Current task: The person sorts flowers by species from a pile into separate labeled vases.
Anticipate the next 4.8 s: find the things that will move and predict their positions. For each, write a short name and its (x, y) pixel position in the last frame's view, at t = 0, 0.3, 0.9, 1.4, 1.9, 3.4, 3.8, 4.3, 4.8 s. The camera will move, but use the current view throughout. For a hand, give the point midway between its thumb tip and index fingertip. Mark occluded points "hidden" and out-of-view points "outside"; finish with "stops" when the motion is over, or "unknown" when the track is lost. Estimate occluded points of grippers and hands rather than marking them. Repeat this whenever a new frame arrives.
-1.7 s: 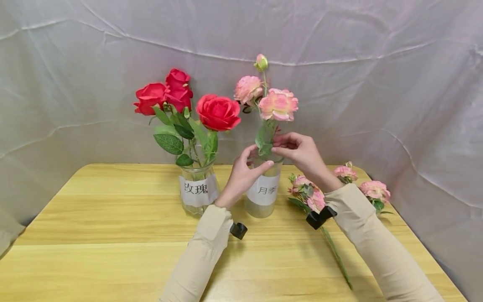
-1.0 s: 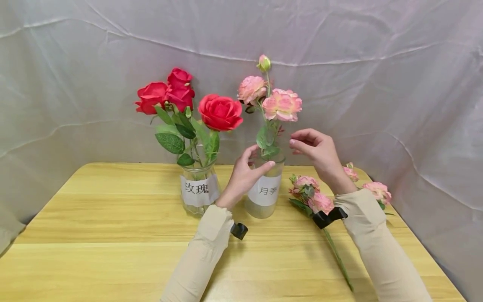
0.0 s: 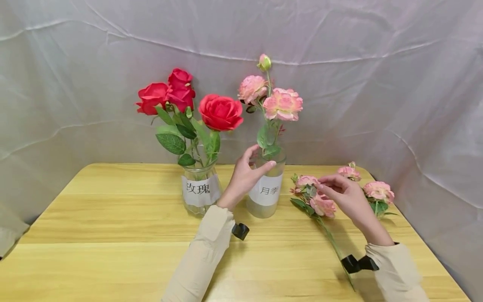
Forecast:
pink rose stem: (317, 212) (317, 212) (317, 212) (317, 212) (318, 214) (337, 177) (341, 174) (343, 170) (341, 166)
right hand: (319, 184) (326, 201) (329, 225) (326, 232) (326, 231) (328, 205) (329, 203) (332, 201) (330, 198)

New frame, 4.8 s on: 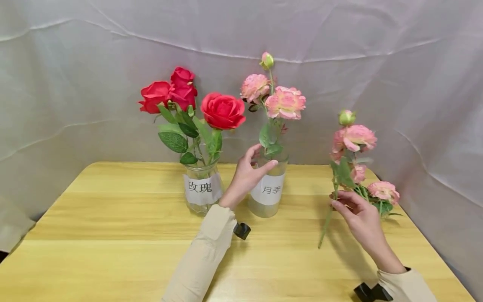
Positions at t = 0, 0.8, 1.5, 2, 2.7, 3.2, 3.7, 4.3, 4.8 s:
pink rose stem: (344, 165) (346, 134) (359, 87) (365, 66) (320, 76) (316, 93) (313, 95) (311, 113) (305, 118)
right hand: (334, 198) (327, 174) (326, 134) (326, 106) (302, 117) (291, 133) (293, 134) (289, 145) (284, 149)

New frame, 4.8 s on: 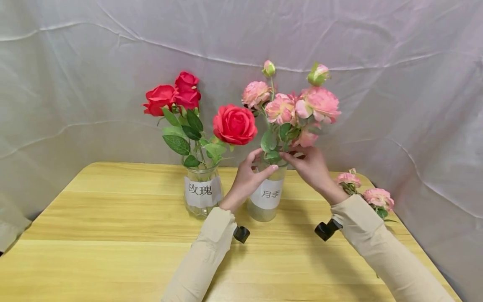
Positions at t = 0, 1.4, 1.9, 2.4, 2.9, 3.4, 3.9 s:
pink rose stem: (304, 124) (303, 142) stops
right hand: (284, 153) (311, 161) (352, 168) (363, 191) (379, 210) (374, 233) (370, 235)

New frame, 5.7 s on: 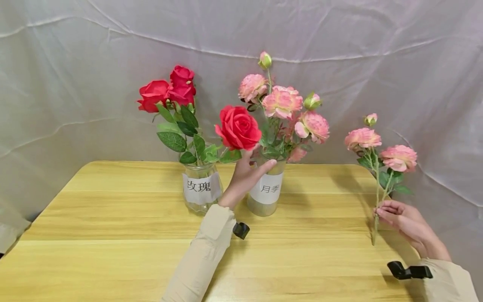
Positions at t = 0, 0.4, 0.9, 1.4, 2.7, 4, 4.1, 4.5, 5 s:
pink rose stem: (380, 172) (387, 160) (387, 154) (380, 146) (368, 104) (295, 79) (294, 81) (289, 93) hidden
right hand: (378, 209) (377, 202) (373, 198) (361, 191) (327, 167) (283, 132) (282, 132) (280, 137) unknown

